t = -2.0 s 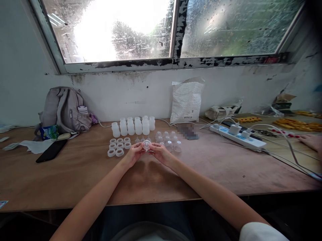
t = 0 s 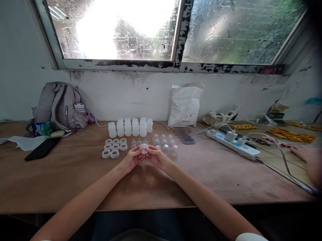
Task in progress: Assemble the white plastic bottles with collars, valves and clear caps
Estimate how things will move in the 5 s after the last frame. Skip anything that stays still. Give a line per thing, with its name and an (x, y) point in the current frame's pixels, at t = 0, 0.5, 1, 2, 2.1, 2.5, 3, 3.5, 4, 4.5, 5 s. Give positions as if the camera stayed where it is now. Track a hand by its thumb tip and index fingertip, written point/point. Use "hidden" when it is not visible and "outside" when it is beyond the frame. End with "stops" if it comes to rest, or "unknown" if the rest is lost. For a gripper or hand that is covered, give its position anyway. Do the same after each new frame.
white screw collar: (144, 150) (145, 150) (144, 151) (142, 151) (142, 153) stops
clear silicone valve: (144, 149) (146, 151) (144, 150) (142, 151) (142, 152) (142, 155) stops
left hand: (143, 148)/(145, 148) (144, 150)/(145, 148) (143, 149)/(144, 150) (141, 149)/(143, 149) (141, 151)/(143, 151) (142, 155)/(144, 155) (143, 155)/(144, 155) (143, 157)/(143, 151) (143, 159)/(144, 148) (142, 160)/(145, 150) (136, 124)/(137, 121)
right hand: (147, 149)/(145, 148) (149, 148)/(147, 148) (146, 150)/(144, 152) (145, 150)/(143, 149) (145, 151)/(144, 149) (145, 153)/(144, 149) (145, 149)/(146, 152) (144, 151)/(145, 151) (144, 151)/(144, 151) (144, 151)/(145, 151) (143, 154)/(145, 152)

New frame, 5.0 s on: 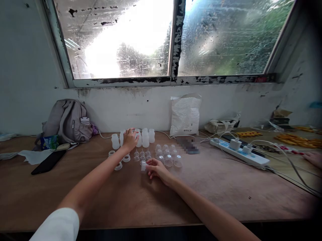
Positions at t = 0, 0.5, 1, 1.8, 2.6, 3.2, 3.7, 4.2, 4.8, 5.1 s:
white plastic bottle: (139, 140) (139, 139) (144, 161) (152, 169) (150, 172) (151, 173) (149, 169) (148, 168) (148, 170) (148, 172)
white screw collar: (144, 167) (144, 168) (153, 154) (151, 160) (150, 161) (149, 161) (148, 156) (149, 156) (150, 157) (151, 159)
clear silicone valve: (147, 167) (147, 168) (157, 155) (151, 153) (149, 156) (149, 156) (148, 151) (149, 151) (152, 151) (153, 152)
left hand: (138, 135)/(139, 132) (139, 134)/(139, 134) (144, 151)/(144, 152) (158, 180)/(159, 170) (155, 180)/(158, 173) (156, 180)/(159, 167) (155, 173)/(157, 165) (154, 171)/(154, 168) (155, 171)/(155, 168) (155, 173)/(156, 169)
right hand: (145, 166)/(147, 163) (145, 167)/(147, 165) (157, 152)/(157, 153) (154, 157)/(152, 154) (152, 162)/(151, 156) (149, 169)/(147, 158) (147, 169)/(148, 156) (153, 159)/(150, 151) stops

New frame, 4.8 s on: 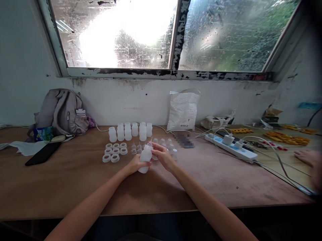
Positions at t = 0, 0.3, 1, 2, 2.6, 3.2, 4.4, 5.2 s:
white plastic bottle: (145, 163) (145, 164) (145, 165) (148, 172) (143, 153) (133, 144) (135, 151) (136, 149)
white screw collar: (148, 150) (149, 151) (149, 152) (154, 158) (144, 144) (138, 139) (145, 149) (145, 146)
clear silicone valve: (150, 144) (151, 145) (151, 146) (157, 153) (146, 141) (142, 137) (150, 148) (150, 144)
clear dome cap: hidden hidden hidden hidden hidden (155, 153) (152, 148) (151, 144)
left hand: (152, 164)/(152, 161) (152, 165)/(153, 162) (150, 165)/(154, 163) (153, 175)/(156, 173) (147, 157)/(144, 147) (137, 148)/(131, 143) (138, 150)/(137, 145) (138, 148)/(136, 145)
right hand: (152, 150)/(149, 142) (150, 151)/(148, 144) (153, 150)/(150, 143) (150, 156)/(146, 152) (141, 143)/(143, 144) (151, 146)/(154, 146) (152, 137)/(148, 145) (150, 139)/(149, 142)

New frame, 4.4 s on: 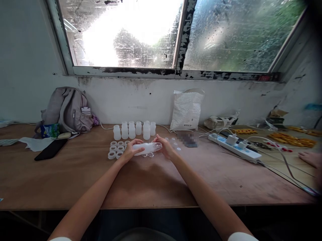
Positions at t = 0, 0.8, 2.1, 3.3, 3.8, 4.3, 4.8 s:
white plastic bottle: (141, 149) (142, 147) (143, 152) (144, 153) (145, 152) (138, 135) (138, 132)
white screw collar: (150, 147) (150, 144) (152, 151) (154, 153) (154, 150) (144, 128) (138, 125)
clear silicone valve: (155, 147) (155, 142) (157, 151) (158, 152) (159, 149) (147, 125) hidden
clear dome cap: (157, 147) (156, 143) (159, 151) (159, 152) (160, 149) (147, 125) (139, 121)
left hand: (144, 148)/(143, 143) (144, 146)/(141, 143) (146, 151)/(145, 147) (150, 154)/(146, 150) (150, 152)/(146, 147) (135, 138)/(128, 131) (129, 143)/(127, 143)
right hand: (157, 136)/(154, 143) (155, 137)/(154, 141) (158, 135)/(153, 146) (154, 143)/(154, 147) (159, 136)/(158, 143) (144, 126)/(145, 123) (138, 124)/(138, 121)

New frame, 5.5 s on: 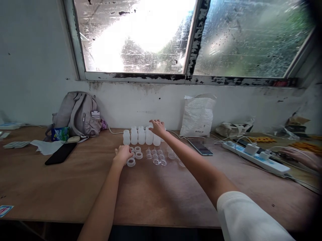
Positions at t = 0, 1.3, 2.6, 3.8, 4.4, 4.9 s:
white screw collar: (128, 154) (154, 153) (155, 153) (157, 156) stops
clear silicone valve: (156, 161) (159, 157) (157, 154) (158, 155) stops
left hand: (133, 155)/(131, 155) (153, 151)/(152, 150) (154, 151)/(157, 149) (157, 151)/(158, 155) (157, 151)/(159, 156) (158, 152)/(160, 159)
right hand: (150, 128)/(149, 123) (158, 159)/(157, 155) (160, 158)/(158, 149) (161, 156)/(160, 156) stops

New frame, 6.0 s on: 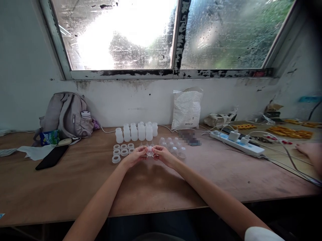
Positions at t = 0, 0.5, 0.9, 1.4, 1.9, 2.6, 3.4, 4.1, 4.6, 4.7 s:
left hand: (148, 149)/(151, 150) (148, 146)/(148, 144) (150, 148)/(150, 146) (150, 151)/(152, 148) (150, 155)/(154, 148) (151, 154)/(155, 149) (149, 152)/(151, 149) stops
right hand: (153, 149)/(151, 151) (153, 150)/(150, 144) (152, 150)/(150, 148) (154, 150)/(153, 150) (155, 152)/(154, 150) (155, 151)/(155, 150) (153, 151)/(151, 150) stops

